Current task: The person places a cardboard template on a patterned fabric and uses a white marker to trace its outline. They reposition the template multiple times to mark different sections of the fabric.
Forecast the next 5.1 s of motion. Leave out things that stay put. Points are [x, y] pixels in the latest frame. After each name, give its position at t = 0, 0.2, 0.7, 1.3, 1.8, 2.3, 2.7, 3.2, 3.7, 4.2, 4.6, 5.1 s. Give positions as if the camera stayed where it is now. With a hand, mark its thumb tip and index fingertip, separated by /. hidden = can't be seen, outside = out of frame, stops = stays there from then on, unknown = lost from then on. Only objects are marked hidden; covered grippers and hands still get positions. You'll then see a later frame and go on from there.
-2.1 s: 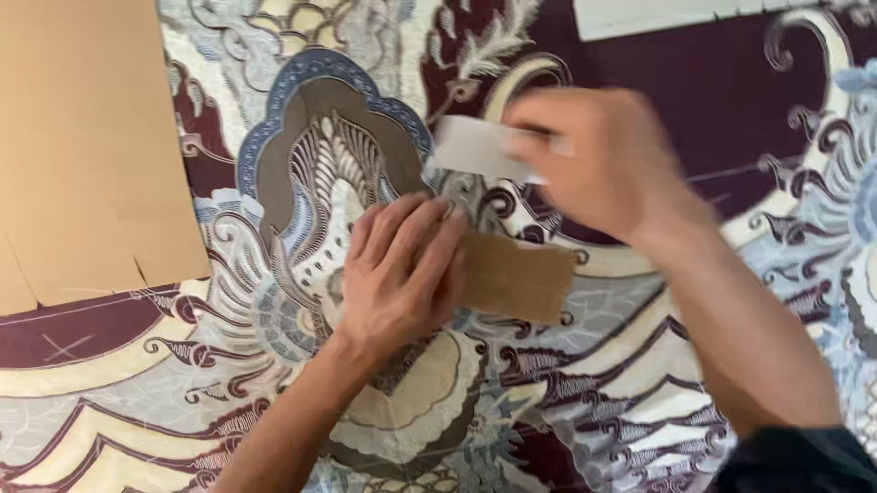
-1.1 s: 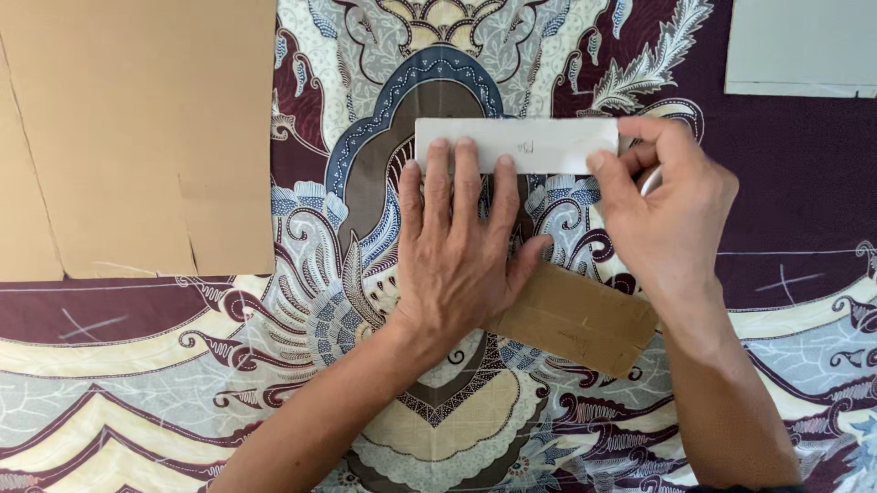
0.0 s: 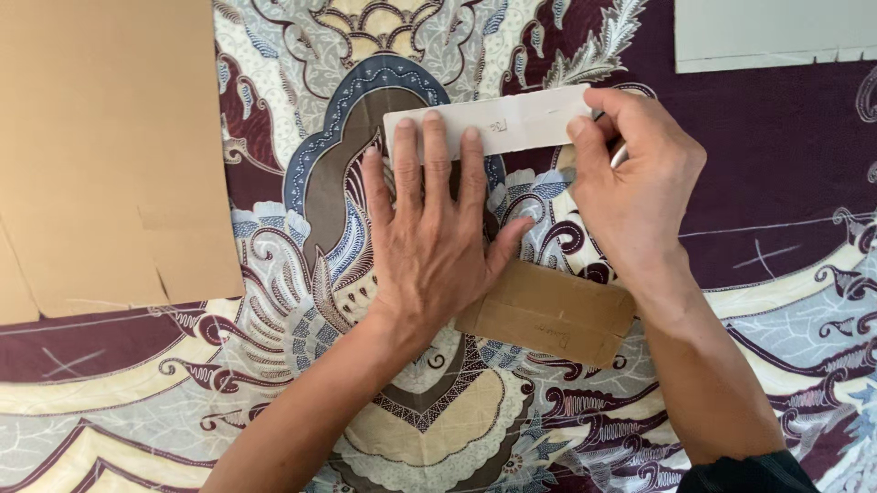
white cardboard strip template: [488, 125] [488, 127] [487, 125] [481, 123] [491, 123] [534, 118] [527, 116] [492, 120] [488, 117] [489, 117] [498, 116] [508, 108]
white tailor's chalk: [619, 155] [614, 159] [605, 168] [594, 166] [595, 168] [594, 170] [592, 171] [590, 172] [597, 167] stops
left hand: [528, 219]/[467, 134] [528, 215]/[468, 131] [523, 209]/[467, 128] [521, 208]/[481, 125] [519, 210]/[484, 128] [539, 201]/[504, 138] [535, 205]/[498, 134] [539, 202]/[500, 118] [536, 202]/[492, 117] [538, 201]/[493, 119] [532, 202]/[497, 118] [526, 202]/[488, 137]
right hand: [581, 119]/[590, 108] [577, 123]/[584, 108] [573, 128]/[582, 109] [571, 124]/[579, 98] [576, 139]/[587, 100] [584, 143]/[607, 105] [575, 142]/[589, 103] [580, 130]/[592, 93] [572, 122]/[581, 92] [573, 124]/[580, 95] [583, 138]/[591, 94] [579, 135]/[599, 87]

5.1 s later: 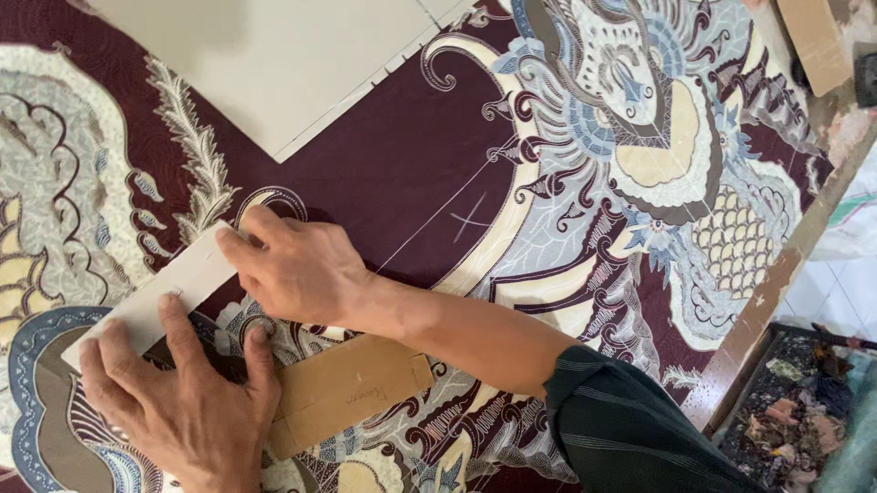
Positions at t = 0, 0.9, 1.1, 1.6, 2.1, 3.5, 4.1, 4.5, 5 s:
white tailor's chalk: [268, 279] [264, 270] [266, 270] [266, 269] [143, 248] [127, 283] [168, 240] [79, 294] [3, 374]
left hand: [252, 337]/[172, 323] [246, 330]/[147, 306] [244, 331]/[143, 308] [250, 331]/[153, 303] [259, 332]/[153, 305] [281, 309]/[161, 283] [290, 300]/[179, 266] [286, 304]/[176, 277] [286, 308]/[182, 277]
right hand: [243, 267]/[218, 233] [217, 261]/[199, 242] [221, 263]/[204, 244] [223, 263]/[202, 240] [150, 251]/[126, 246] [147, 268]/[123, 278] [210, 222]/[193, 235] [86, 270]/[74, 273] [8, 356]/[3, 362]

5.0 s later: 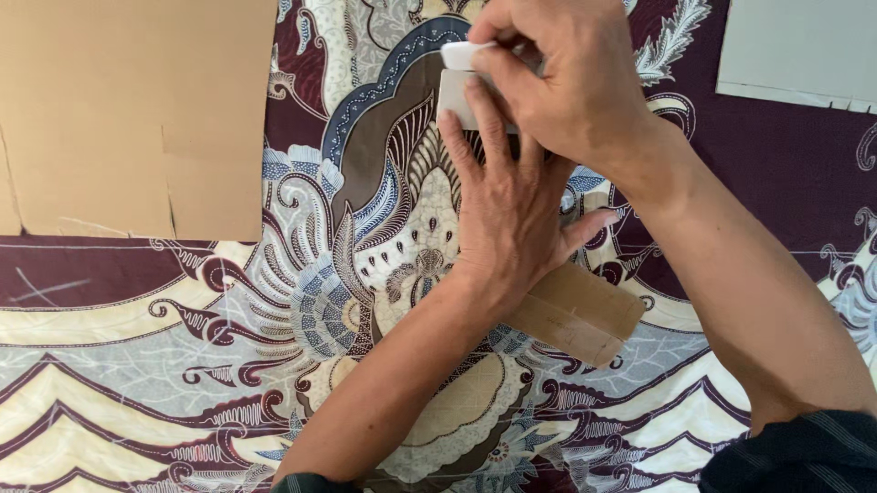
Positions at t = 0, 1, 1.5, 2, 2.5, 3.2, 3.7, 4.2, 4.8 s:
white cardboard strip template: [510, 107] [543, 111] [504, 166] [592, 119] [593, 115] [583, 116] [540, 151] [375, 105] [369, 122]
white tailor's chalk: [465, 56] [672, 90] [729, 190] [720, 166] [735, 86] [665, 87] [746, 152] [599, 305] hidden
left hand: [615, 214]/[572, 109] [612, 197]/[591, 100] [498, 212]/[506, 163] [637, 221]/[622, 130] [643, 222]/[624, 124] [646, 224]/[633, 117] [572, 201]/[561, 150] [391, 140]/[367, 70] [375, 150]/[373, 98]
right hand: [483, 46]/[484, 48] [706, 83]/[705, 75] [737, 188]/[745, 167] [728, 159]/[728, 136] [747, 82]/[750, 56] [688, 93]/[670, 81] [742, 156]/[742, 137] [610, 300]/[599, 283] [580, 315]/[572, 302]

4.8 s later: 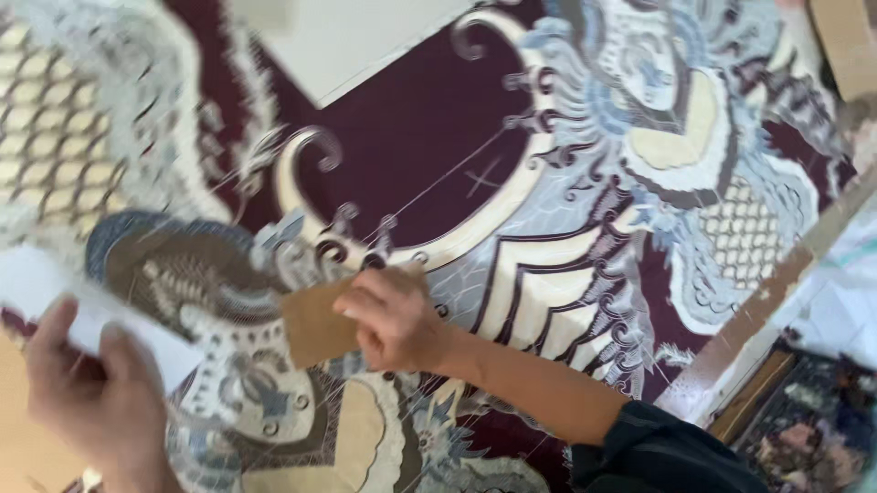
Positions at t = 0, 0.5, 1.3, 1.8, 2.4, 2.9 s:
white cardboard strip template: [90, 320] [100, 327] [111, 283] [148, 257] [156, 254] [160, 254]
white tailor's chalk: hidden hidden [372, 285] [253, 236] [234, 210] [260, 226]
left hand: [117, 330]/[76, 306] [109, 331]/[78, 313] [107, 303]/[63, 274] [165, 273]/[108, 232] [188, 280]/[136, 232] [190, 280]/[136, 235]
right hand: [372, 307]/[349, 307] [369, 317]/[353, 306] [368, 287]/[351, 277] [251, 226]/[239, 213] [231, 205]/[219, 184] [260, 227]/[245, 199]

